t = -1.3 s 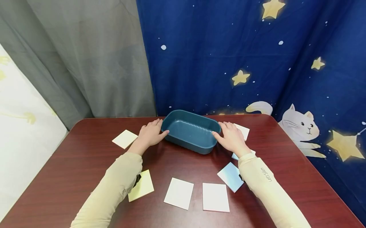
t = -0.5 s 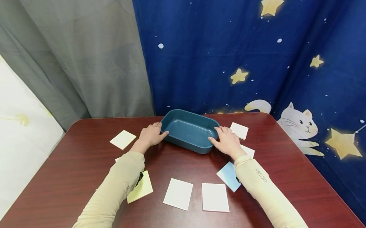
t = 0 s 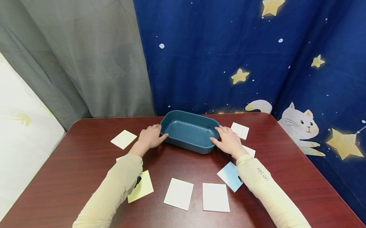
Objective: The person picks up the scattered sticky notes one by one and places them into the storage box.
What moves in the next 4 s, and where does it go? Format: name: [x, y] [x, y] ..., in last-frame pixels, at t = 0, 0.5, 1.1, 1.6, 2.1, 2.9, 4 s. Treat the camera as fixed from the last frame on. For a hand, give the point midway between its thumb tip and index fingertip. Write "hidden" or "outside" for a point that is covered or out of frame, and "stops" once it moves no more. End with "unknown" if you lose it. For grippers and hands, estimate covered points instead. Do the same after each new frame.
teal storage box: [189, 132] [188, 133] [187, 136] [189, 141] [190, 146] stops
left hand: [160, 130] [159, 136] [157, 146] [158, 153] [159, 160] [159, 155] [163, 141]
right hand: [210, 133] [209, 133] [209, 134] [211, 138] [213, 142] [214, 142] [231, 117]

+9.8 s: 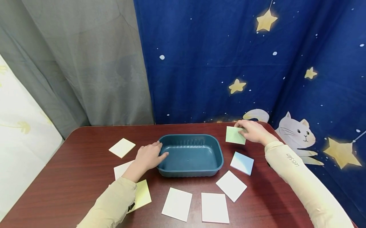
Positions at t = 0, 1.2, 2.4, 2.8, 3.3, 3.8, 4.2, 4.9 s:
light green sticky note pad: [236, 136] [219, 133] [207, 148] [207, 153] [207, 157] [207, 157] stops
right hand: [234, 130] [217, 128] [204, 143] [203, 147] [204, 151] [203, 149] [202, 148] [201, 151]

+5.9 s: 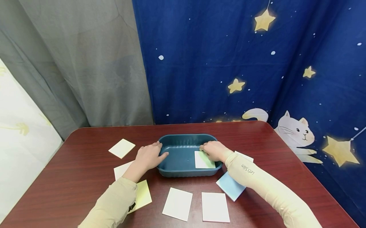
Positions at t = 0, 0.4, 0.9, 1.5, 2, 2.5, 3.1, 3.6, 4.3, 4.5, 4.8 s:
right hand: [200, 152] [200, 151] [202, 148] [208, 144] [214, 143] [220, 144] [226, 150] [231, 154] [234, 158] stops

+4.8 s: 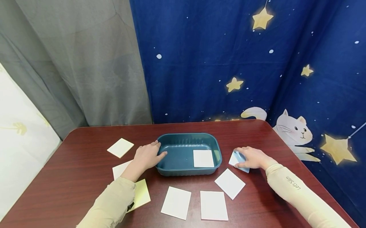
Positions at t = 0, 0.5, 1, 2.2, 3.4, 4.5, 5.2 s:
light blue sticky note pad: [240, 161] [240, 161] [239, 161] [237, 150] [217, 140] [207, 153] [207, 157]
right hand: [232, 159] [230, 158] [231, 157] [230, 142] [210, 133] [197, 146] [197, 150]

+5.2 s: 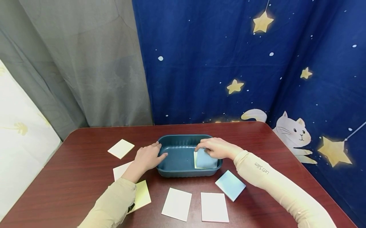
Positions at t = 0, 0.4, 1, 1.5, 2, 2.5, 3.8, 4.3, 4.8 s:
right hand: [197, 151] [196, 150] [194, 153] [194, 153] [195, 153] [200, 151] [220, 148] [226, 154] [226, 166]

